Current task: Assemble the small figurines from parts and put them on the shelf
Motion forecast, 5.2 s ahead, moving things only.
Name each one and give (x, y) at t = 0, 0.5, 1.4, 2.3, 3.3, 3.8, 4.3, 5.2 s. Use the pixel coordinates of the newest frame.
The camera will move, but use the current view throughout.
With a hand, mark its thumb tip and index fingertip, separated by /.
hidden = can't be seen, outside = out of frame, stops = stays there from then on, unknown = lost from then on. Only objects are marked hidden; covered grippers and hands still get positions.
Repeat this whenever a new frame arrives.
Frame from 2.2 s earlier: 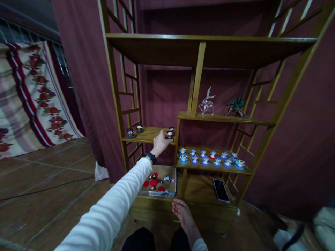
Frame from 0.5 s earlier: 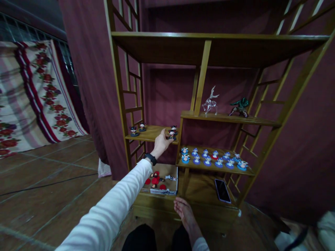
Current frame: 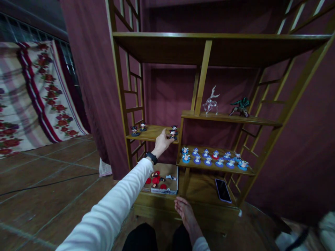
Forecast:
left hand: (174, 139)/(166, 128) (173, 142)/(170, 133) (170, 149)/(170, 137) (176, 139)/(169, 128) (175, 139)/(168, 131) unknown
right hand: (179, 203)/(178, 199) (179, 202)/(178, 199) (179, 202)/(178, 199) (180, 201)/(179, 199) (179, 202)/(179, 199) (179, 201)/(178, 199) (178, 202)/(177, 199) (165, 186)/(164, 183)

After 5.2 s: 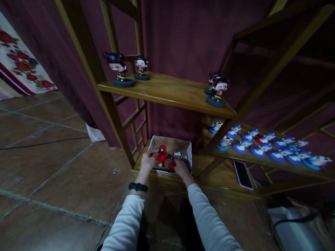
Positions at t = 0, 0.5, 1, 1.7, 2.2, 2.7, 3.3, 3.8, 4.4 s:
red round base: (171, 167) (169, 158) (161, 155) (163, 158) (167, 160) stops
small white figurine: (177, 154) hidden hidden (175, 155) (173, 154) (172, 157) (172, 158) (168, 163) (170, 156)
left hand: (159, 153)/(158, 152) (168, 159)/(167, 157) (159, 157)/(159, 152) (160, 152)/(167, 152) (165, 153)/(169, 155) (164, 153)/(170, 155) (160, 150)/(170, 155) unknown
right hand: (173, 166)/(172, 162) (170, 157)/(171, 156) (179, 157)/(176, 153) (175, 157)/(174, 155) (171, 157)/(172, 152) (171, 160)/(170, 155) (170, 161)/(169, 156) (168, 165)/(165, 161) (171, 159)/(171, 155)

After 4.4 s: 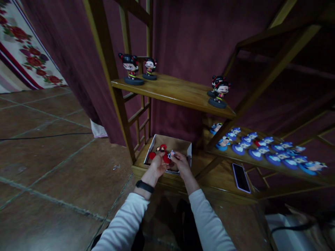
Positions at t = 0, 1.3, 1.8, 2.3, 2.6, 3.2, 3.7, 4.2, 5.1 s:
red round base: (166, 159) (168, 159) (167, 160) (168, 157) (170, 158) (172, 160) (181, 184) (182, 198) (176, 206)
small white figurine: (171, 154) (172, 154) (172, 155) (169, 152) (171, 154) (173, 154) (184, 178) (187, 195) (177, 198)
left hand: (166, 154)/(169, 155) (169, 153)/(168, 155) (169, 154)/(168, 156) (167, 152)/(167, 153) (169, 154)/(168, 155) (172, 155)/(171, 153) (177, 192)/(181, 181) (177, 212)/(185, 202) (178, 206)/(175, 201)
right hand: (171, 157)/(172, 153) (172, 156)/(173, 153) (172, 157)/(171, 154) (175, 154)/(174, 150) (176, 155)/(174, 152) (177, 157)/(177, 154) (183, 184)/(184, 178) (186, 202)/(187, 194) (181, 204)/(181, 197)

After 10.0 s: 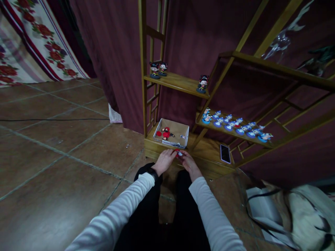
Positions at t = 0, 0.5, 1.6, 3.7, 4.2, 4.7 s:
red round base: (178, 152) (178, 152) (174, 154) (170, 153) (171, 156) (173, 158)
small white figurine: (180, 153) (180, 154) (174, 150) (169, 149) (170, 152) (173, 153)
left hand: (175, 158)/(178, 154) (174, 158)/(178, 154) (176, 155)/(174, 153) (171, 153)/(169, 150) (172, 154)/(170, 152) (175, 156)/(174, 153)

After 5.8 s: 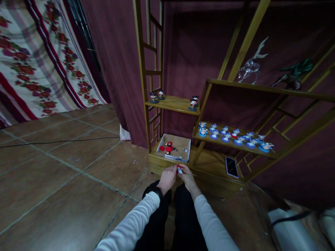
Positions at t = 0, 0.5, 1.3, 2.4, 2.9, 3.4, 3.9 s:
small white figurine: (180, 171) (180, 173) (177, 169) (176, 165) (175, 166) (176, 167) (177, 168)

